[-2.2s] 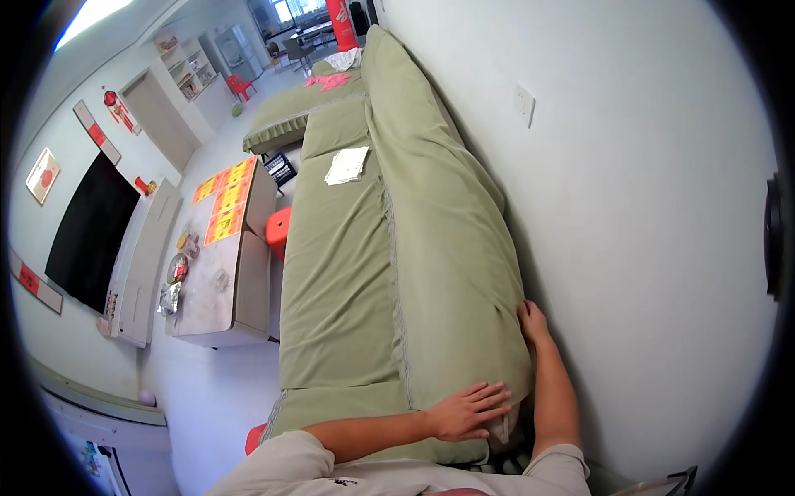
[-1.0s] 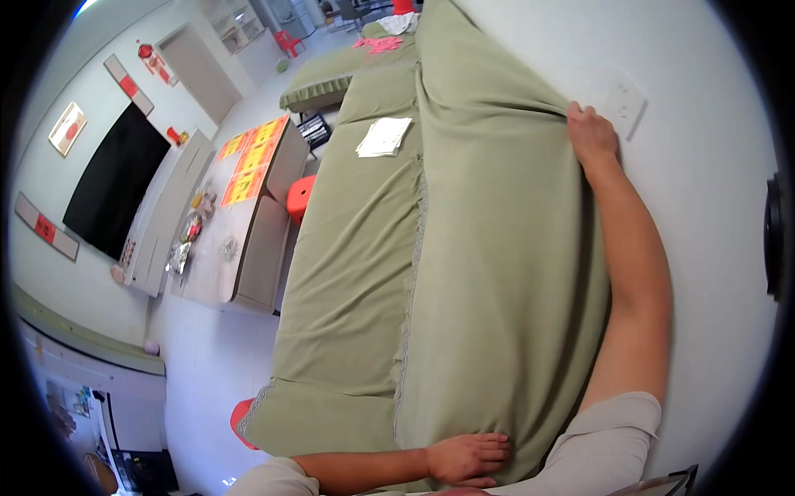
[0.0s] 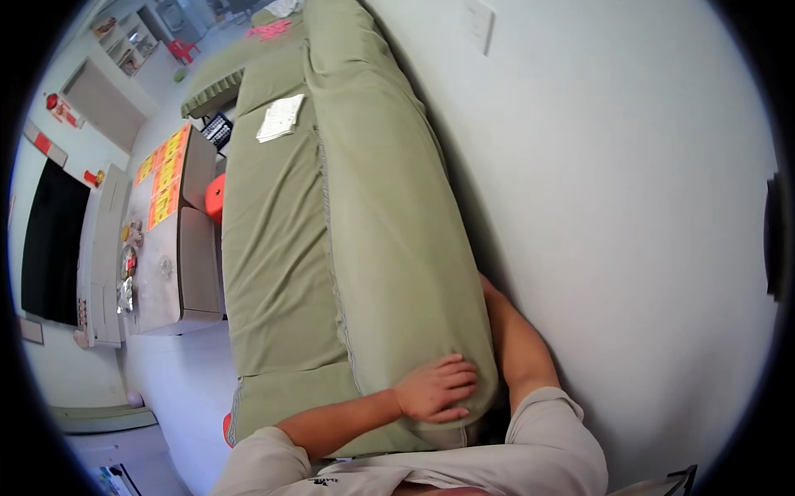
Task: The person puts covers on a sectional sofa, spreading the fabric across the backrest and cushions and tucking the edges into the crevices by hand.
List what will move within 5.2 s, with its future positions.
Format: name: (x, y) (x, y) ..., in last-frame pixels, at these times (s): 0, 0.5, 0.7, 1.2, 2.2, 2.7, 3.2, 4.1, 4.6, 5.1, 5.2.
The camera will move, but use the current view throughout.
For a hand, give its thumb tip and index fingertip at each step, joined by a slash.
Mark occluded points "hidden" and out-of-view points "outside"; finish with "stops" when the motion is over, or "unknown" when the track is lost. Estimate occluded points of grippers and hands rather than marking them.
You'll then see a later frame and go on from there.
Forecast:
green sofa backrest cover: (385, 174) (394, 221) (202, 80) stops
green sectional sofa: (292, 205) (292, 205) (292, 205) (275, 249) (278, 265) (264, 243) (344, 95) stops
left hand: (467, 410)/(475, 387) (443, 444)/(464, 415) (379, 448)/(387, 423) (252, 433)/(242, 425) (252, 428)/(252, 430) (251, 431)/(247, 430) (202, 424)/(203, 421) (183, 440)/(187, 443) (164, 428)/(169, 430) (147, 411)/(152, 413) (151, 414)/(155, 415)
right hand: (457, 270)/(459, 275) (484, 382)/(480, 386) (492, 409)/(486, 409) (428, 440)/(429, 438) (396, 428)/(406, 431) (398, 428)/(408, 433) (291, 450)/(300, 453) (246, 440)/(260, 446) (209, 394)/(217, 401) (149, 337)/(162, 336) (137, 338)/(148, 334)

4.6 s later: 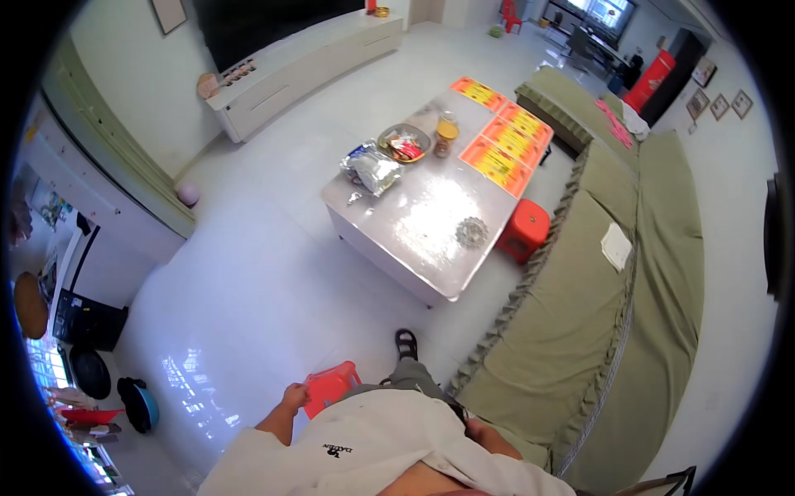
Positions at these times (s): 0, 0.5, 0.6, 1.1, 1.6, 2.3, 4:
left hand: (307, 386)/(306, 389) (285, 337)/(288, 342) (279, 335)/(283, 341) (211, 269)/(210, 271) (233, 96)/(233, 98) (316, 36)/(315, 37) (438, 23)/(438, 25)
right hand: (458, 419)/(451, 426) (428, 297)/(437, 308) (400, 271)/(412, 280) (291, 189)/(304, 195) (293, 122)/(302, 129) (340, 89)/(338, 95) (499, 51)/(499, 54)

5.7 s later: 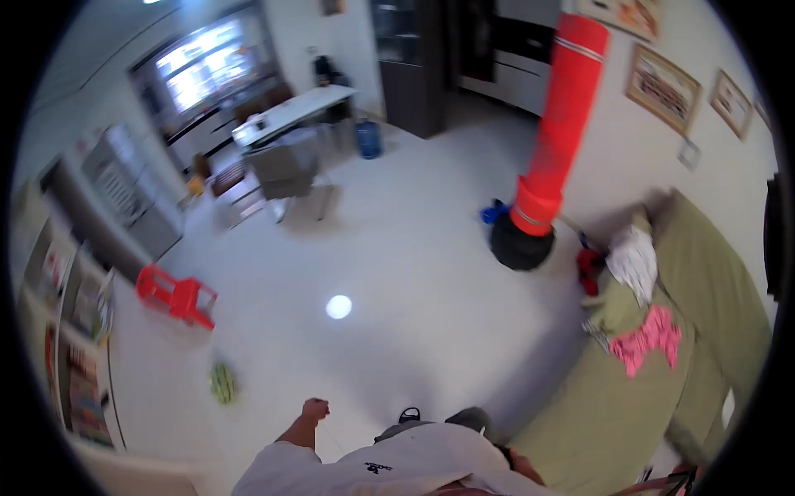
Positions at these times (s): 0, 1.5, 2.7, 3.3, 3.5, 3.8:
green sofa backrest cover: (714, 291) (714, 291) (714, 291) (714, 291) (714, 291) (709, 209)
left hand: (327, 403)/(327, 405) (589, 198)/(586, 200) (644, 215)/(638, 222) (642, 212)/(636, 215) (662, 195)/(659, 201) (677, 189)/(680, 188)
right hand: (510, 453)/(505, 455) (610, 295)/(601, 303) (624, 294)/(616, 298) (616, 300)/(609, 309) (640, 281)/(638, 291) (667, 215)/(677, 220)

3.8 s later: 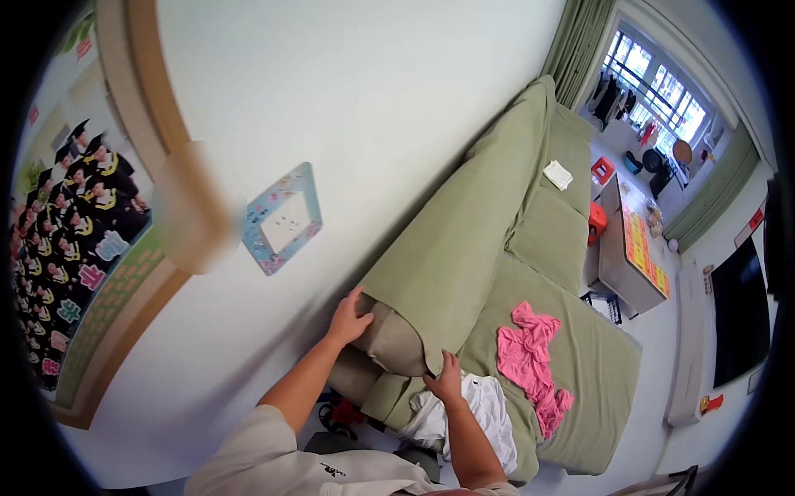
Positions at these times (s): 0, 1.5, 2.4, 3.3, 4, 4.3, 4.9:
green sofa backrest cover: (460, 229) (465, 195) (472, 187) (467, 195) (467, 195) (464, 209) (447, 222)
left hand: (372, 313)/(362, 288) (326, 235)/(326, 238) (333, 283)/(334, 277) (327, 317)/(326, 313) (328, 320)/(328, 319) (326, 324)/(325, 322) (316, 310)/(316, 310)
right hand: (429, 376)/(449, 352) (443, 263)/(454, 264) (400, 204)/(405, 208) (395, 212)/(407, 214) (390, 206)/(394, 213) (389, 234)/(391, 237) (388, 345)/(403, 311)

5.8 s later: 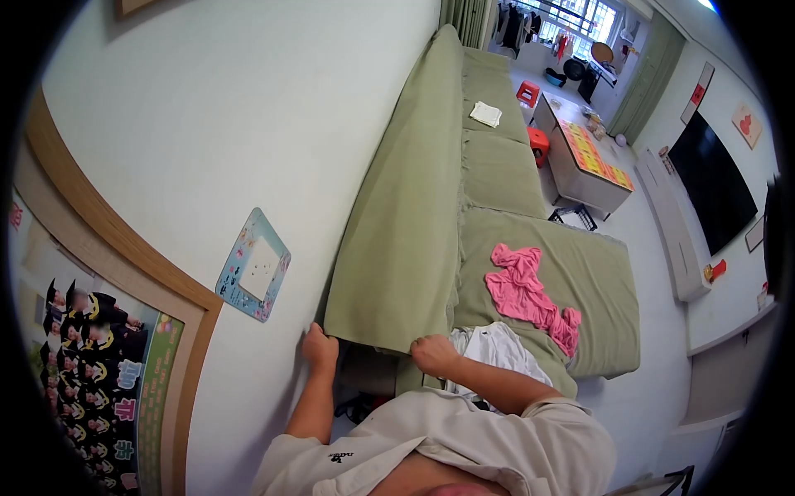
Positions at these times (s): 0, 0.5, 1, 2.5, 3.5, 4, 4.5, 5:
green sofa backrest cover: (410, 192) (409, 199) (399, 209) (435, 225) (458, 225) (476, 216) (471, 222) (455, 231)
white shirt: (499, 353) (499, 353) (499, 353) (499, 353) (499, 353) (499, 353) (499, 353) (516, 367)
left hand: (325, 332)/(321, 327) (332, 323)/(325, 323) (330, 333)/(331, 332) (362, 331)/(343, 313) (431, 322)/(423, 289) (444, 332)/(447, 299) (454, 353)/(461, 338) (459, 361)/(461, 349)
right hand: (419, 355)/(422, 351) (404, 339)/(407, 334) (401, 356)/(401, 351) (521, 385)/(531, 390) (449, 315)/(450, 317) (469, 328)/(475, 322) (471, 352)/(474, 346) (537, 356)/(536, 358)

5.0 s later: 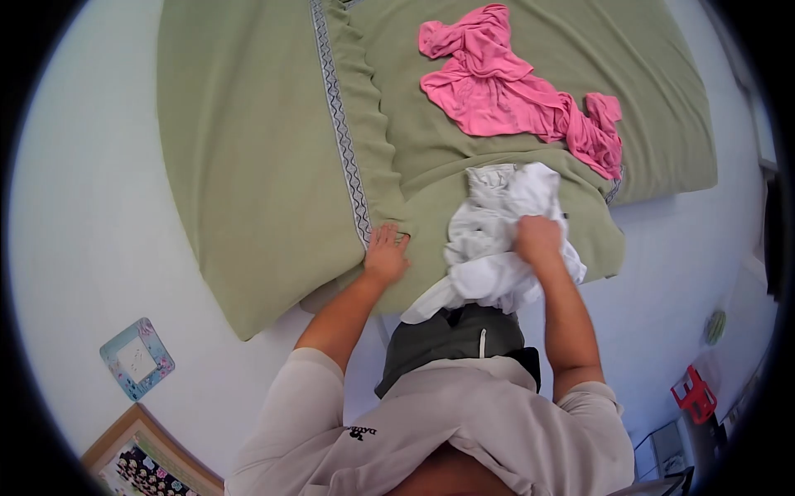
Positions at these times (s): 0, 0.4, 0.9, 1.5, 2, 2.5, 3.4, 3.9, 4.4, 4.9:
green sofa backrest cover: (261, 105) (247, 9) stops
white shirt: (503, 242) (544, 225) stops
green sectional sofa: (397, 56) (397, 56) (397, 56) (364, 114) (350, 103) (302, 65) outside stops
left hand: (404, 258)/(405, 235) (416, 254)/(402, 228) (387, 294)/(370, 280) (391, 302)/(378, 301) (326, 296)/(339, 295) (324, 296)/(330, 297) (249, 299)/(194, 304) (262, 314)/(198, 314) (308, 347)/(249, 355) (617, 318)/(605, 291)
right hand: (527, 234)/(527, 235) (550, 208)/(558, 180) (602, 237)/(618, 235) (609, 244)/(609, 248) (601, 232)/(613, 248) (603, 238)/(616, 255) (604, 255)/(613, 254) (602, 339)/(603, 335) (609, 386)/(606, 386) (663, 386)/(659, 386)

